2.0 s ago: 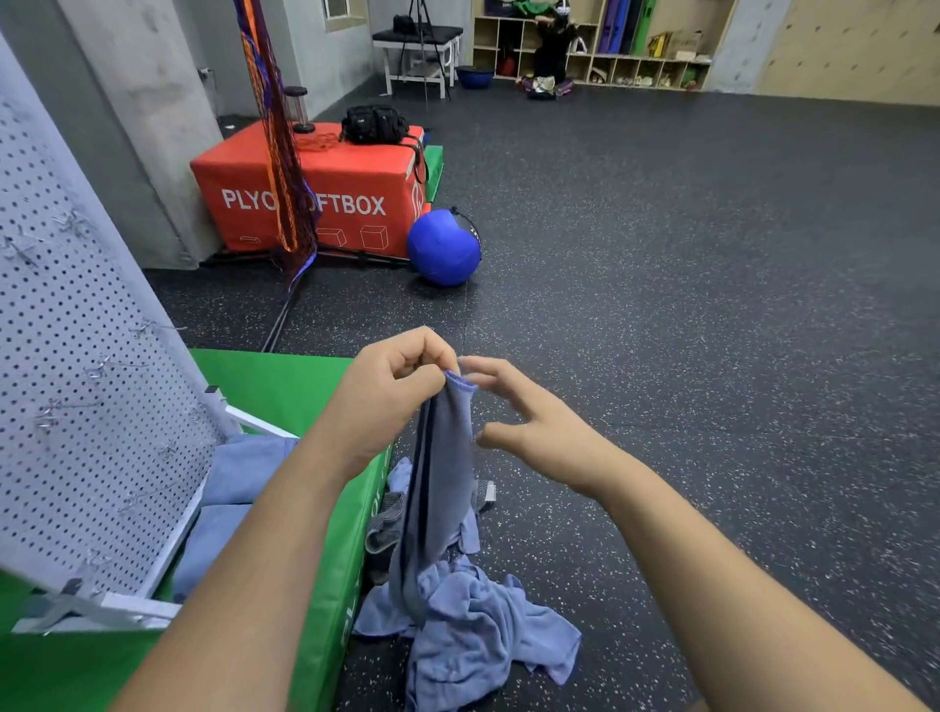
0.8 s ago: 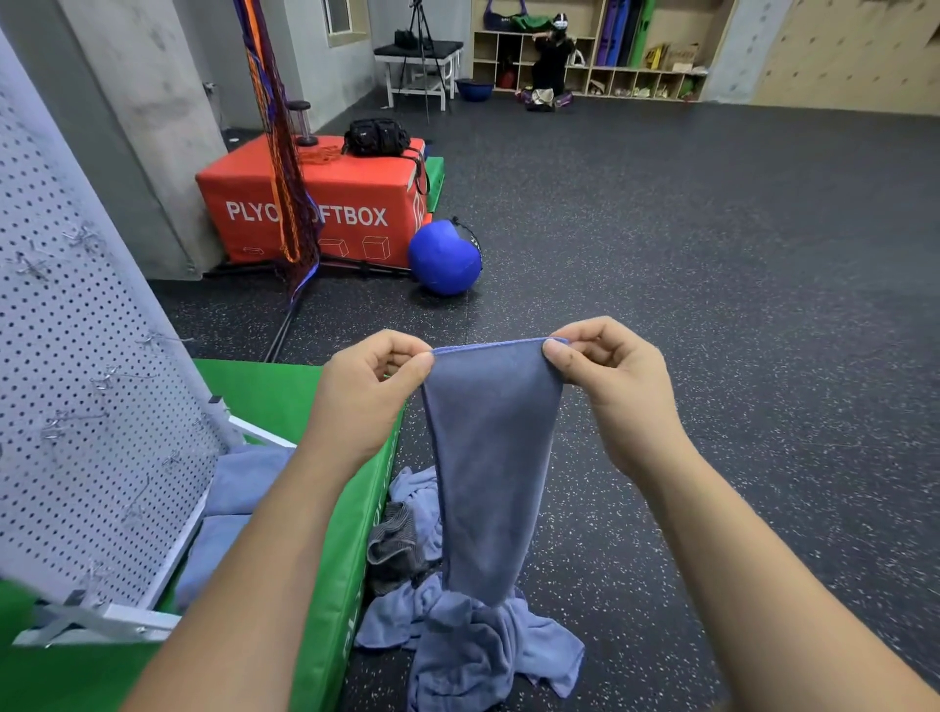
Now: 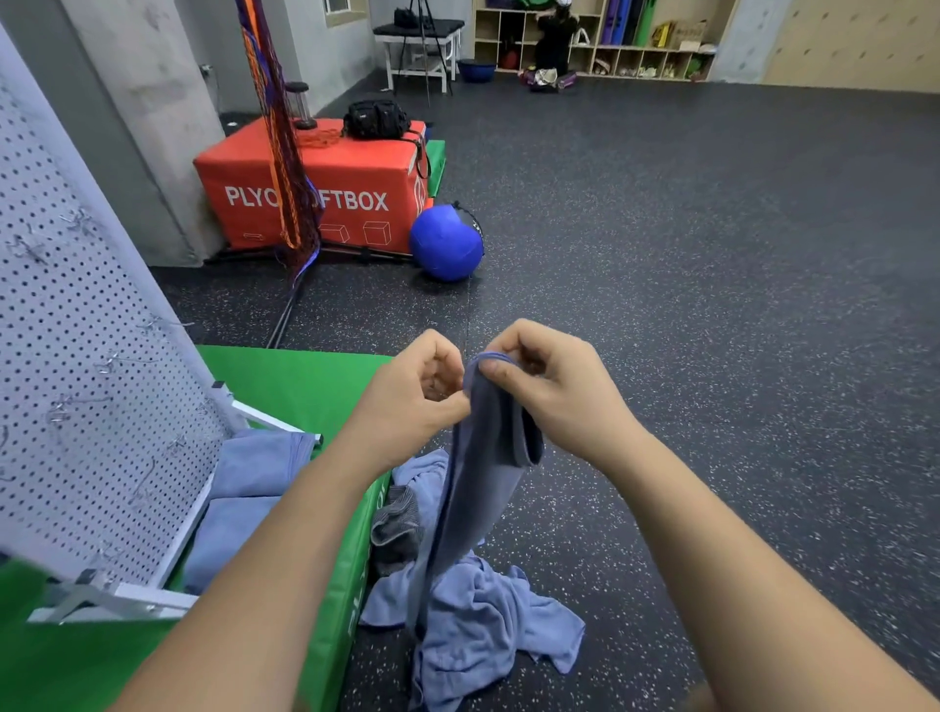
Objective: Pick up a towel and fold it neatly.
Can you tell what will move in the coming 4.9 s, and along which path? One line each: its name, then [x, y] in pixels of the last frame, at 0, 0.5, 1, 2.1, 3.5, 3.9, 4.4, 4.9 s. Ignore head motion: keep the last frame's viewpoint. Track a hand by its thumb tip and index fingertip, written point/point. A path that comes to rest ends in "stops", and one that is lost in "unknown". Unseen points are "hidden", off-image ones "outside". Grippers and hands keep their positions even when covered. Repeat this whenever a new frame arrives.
blue microfiber towel: [477, 477] [525, 439] [532, 438] [547, 424] [525, 431] [485, 494] [501, 451] [518, 405]
left hand: [465, 403]/[458, 381] [489, 410]/[479, 383] [519, 424]/[517, 405] [523, 450]/[528, 446] [443, 445]/[446, 440] [488, 427]/[487, 424] [430, 440]/[437, 423] [380, 407]/[381, 402]
right hand: [488, 366]/[494, 370] [555, 316]/[559, 323] [580, 312]/[581, 320] [604, 289]/[601, 290] [608, 304]/[607, 303] [486, 436]/[491, 413] [532, 391]/[550, 407] [629, 352]/[631, 367]

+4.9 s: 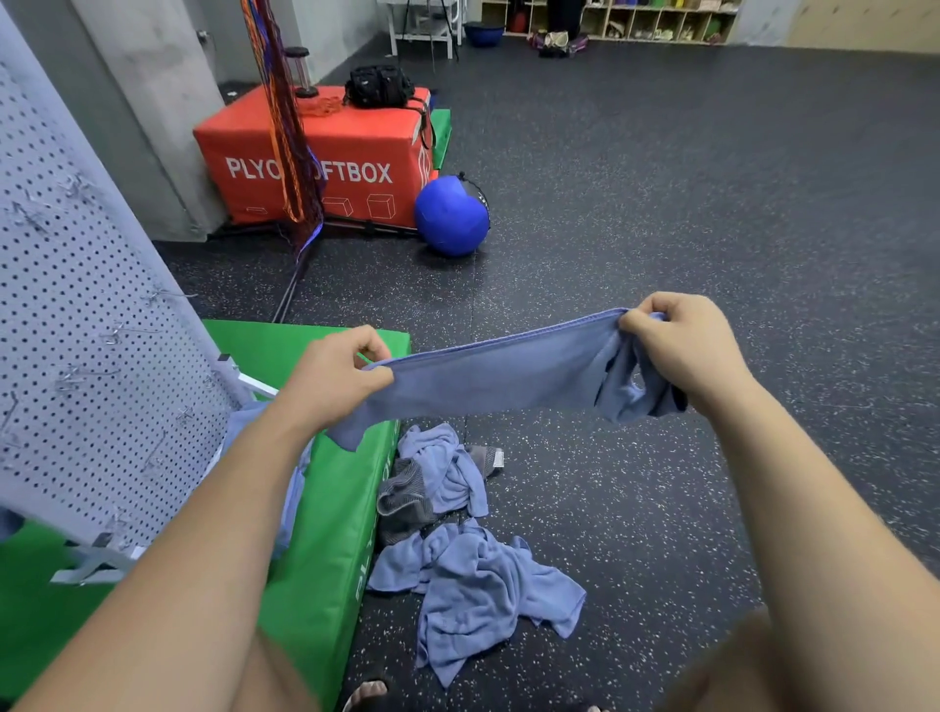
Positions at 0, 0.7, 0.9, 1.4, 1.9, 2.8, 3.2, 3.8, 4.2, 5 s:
blue microfiber towel: [521, 374] [479, 465] [463, 498] [481, 435] [483, 455] [489, 448] [496, 487] [473, 454] [472, 475] [475, 453]
left hand: [383, 376]/[384, 371] [461, 404]/[454, 386] [459, 404]/[453, 387] [450, 402]/[460, 338] [460, 361]/[443, 338] [454, 366]/[451, 374] [431, 362]/[425, 371] [456, 383]/[444, 388] [466, 388]/[456, 391] [469, 368]/[465, 355]
right hand: [635, 321]/[636, 337] [488, 400]/[508, 400] [438, 435]/[475, 438] [473, 385]/[489, 407] [482, 363]/[483, 379] [480, 361]/[486, 385] [513, 383]/[513, 392] [499, 384]/[502, 381] [494, 388]/[476, 380] [477, 383]/[487, 385]

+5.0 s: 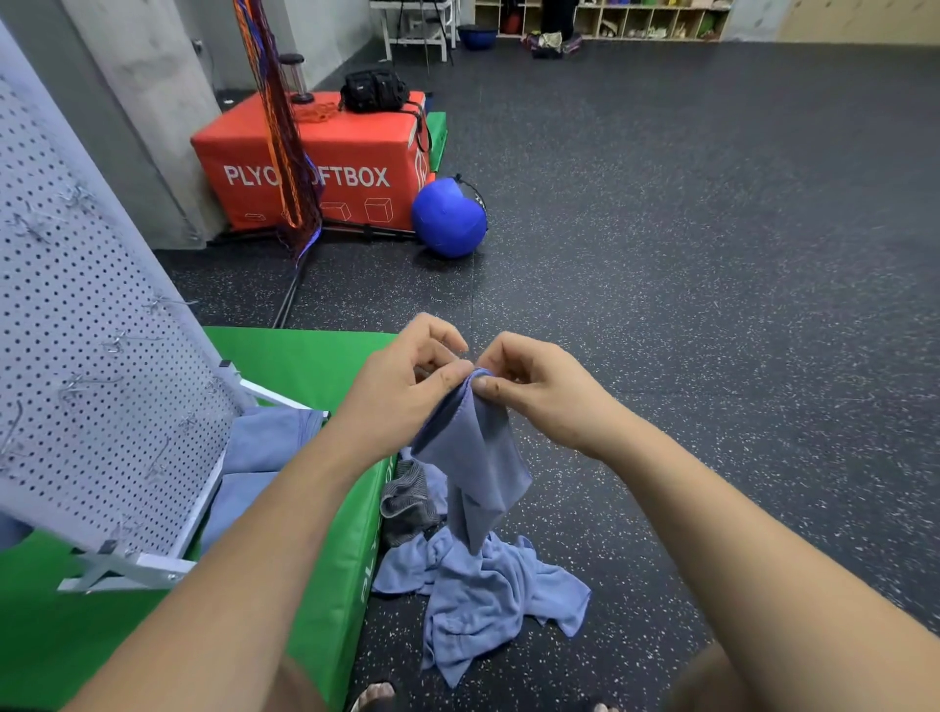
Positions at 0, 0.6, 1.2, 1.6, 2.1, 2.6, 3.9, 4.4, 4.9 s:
blue microfiber towel: [476, 452] [508, 415] [504, 413] [480, 413] [488, 419] [484, 419] [548, 380] [523, 375] [492, 421]
left hand: [469, 368]/[464, 355] [459, 396]/[461, 380] [432, 383]/[444, 369] [422, 363]/[426, 364] [415, 363]/[440, 371] [452, 359]/[445, 342] [437, 439]/[438, 433] [414, 354]/[411, 361] [472, 362]/[458, 370]
right hand: [476, 383]/[486, 384] [508, 347]/[517, 343] [534, 342]/[547, 340] [532, 351]/[516, 325] [538, 351]/[544, 353] [557, 370]/[556, 366] [619, 282]/[630, 291] [625, 283]/[639, 296] [498, 353]/[522, 362]

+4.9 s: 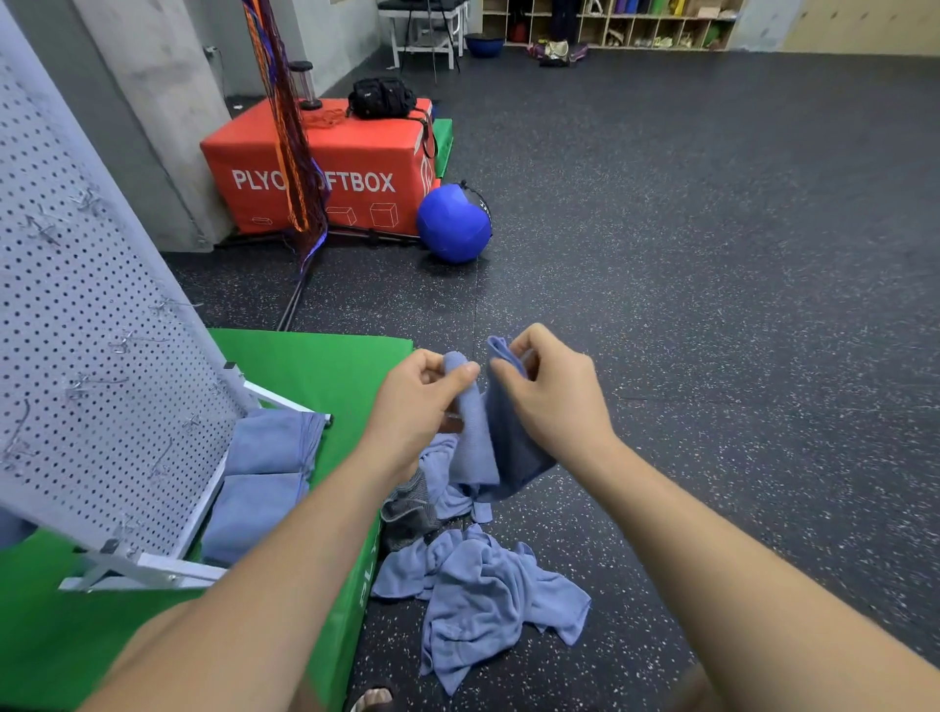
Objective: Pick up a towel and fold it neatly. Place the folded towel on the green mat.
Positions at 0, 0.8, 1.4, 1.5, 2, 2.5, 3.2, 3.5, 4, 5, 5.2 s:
blue microfiber towel: [492, 426] [504, 393] [496, 368] [490, 368] [385, 420] [311, 510] [248, 509] stops
blue microfiber towel: [493, 599] [493, 599] [493, 599] [493, 599] [493, 599] [493, 599] [493, 599] [493, 599] [493, 599] [490, 565] [496, 530]
left hand: [473, 368]/[459, 375] [471, 363]/[479, 353] [473, 387]/[480, 383] [463, 385]/[469, 374] [350, 394]/[347, 382] [279, 507]/[277, 507] [210, 547]/[187, 555] [287, 540]/[278, 541] [414, 588]/[410, 573] [457, 514]/[454, 509] [465, 465]/[462, 450]
right hand: [499, 358]/[523, 368] [518, 376]/[510, 344] [544, 349]/[536, 316] [541, 349]/[544, 320] [422, 452]/[442, 349] [343, 506]/[349, 453] [297, 472]/[290, 461] [352, 482]/[347, 478] [466, 561]/[466, 558] [472, 527]/[483, 529] [478, 471]/[490, 471]

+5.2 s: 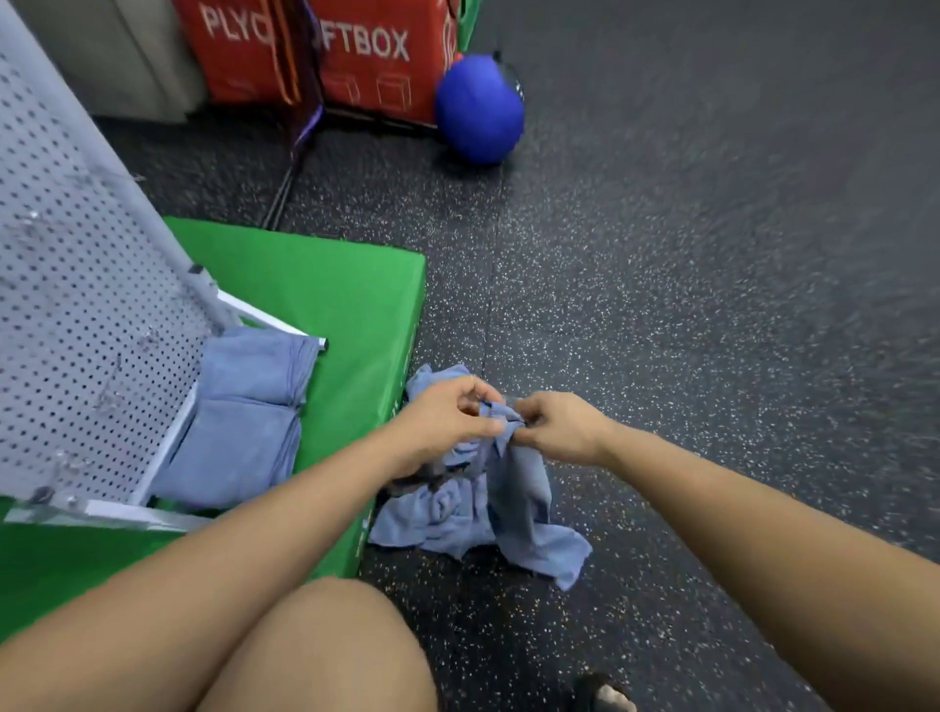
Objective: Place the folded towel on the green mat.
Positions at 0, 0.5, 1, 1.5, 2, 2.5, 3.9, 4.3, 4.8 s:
blue microfiber towel: [524, 499] [496, 395] [522, 437] [575, 413] [565, 399] [555, 419] [550, 456] [563, 447] [613, 476]
left hand: [501, 430]/[499, 410] [571, 286]/[556, 217] [588, 297]/[572, 197] [559, 291]/[578, 210] [486, 283]/[506, 253] [471, 259]/[465, 263] [642, 299]/[649, 297] [653, 296]/[664, 287] [689, 315]/[691, 304]
right hand: [514, 435]/[528, 435] [592, 309]/[616, 281] [631, 330]/[615, 287] [707, 289]/[675, 292] [788, 324]/[751, 288] [811, 286]/[830, 326] [694, 328]/[681, 308] [692, 301]/[723, 322] [705, 315]/[736, 323]

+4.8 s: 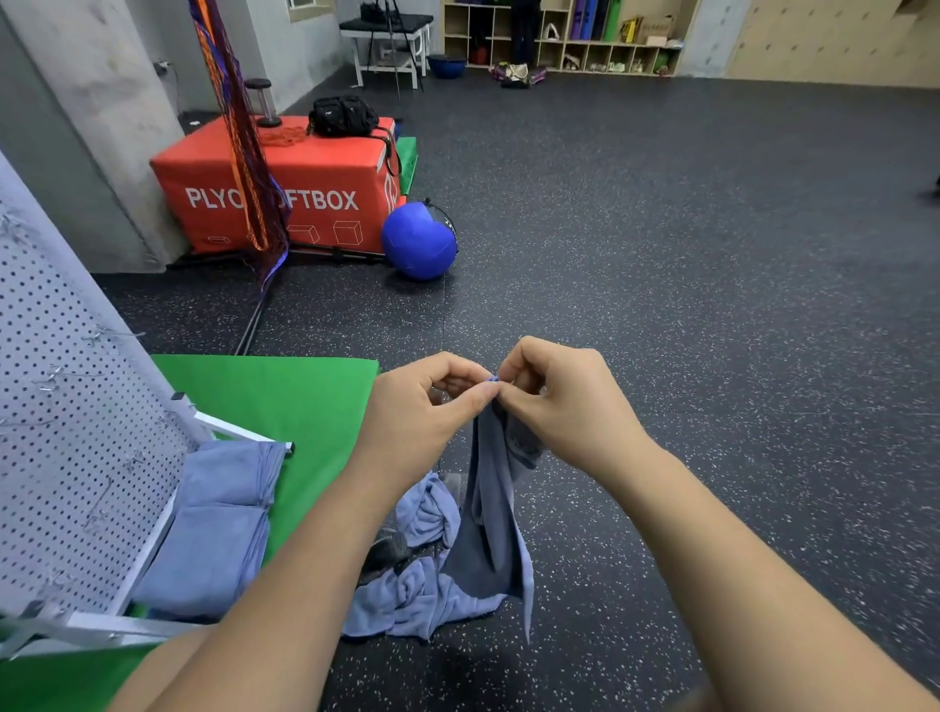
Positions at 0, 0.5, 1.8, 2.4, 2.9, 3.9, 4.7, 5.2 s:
blue microfiber towel: [492, 506] [451, 484] [475, 492] [516, 469] [499, 436] [475, 523] [514, 421] [502, 410]
left hand: [489, 388]/[489, 382] [444, 375]/[454, 370] [476, 392]/[477, 381] [480, 454]/[475, 438] [415, 475]/[410, 460] [457, 452]/[457, 436] [400, 447]/[404, 430] [372, 425]/[365, 407]
right hand: [499, 387]/[512, 390] [514, 417]/[519, 406] [487, 392]/[501, 393] [537, 340]/[542, 343] [579, 323]/[586, 327] [475, 456]/[470, 440] [564, 367]/[571, 375] [585, 368]/[587, 377]

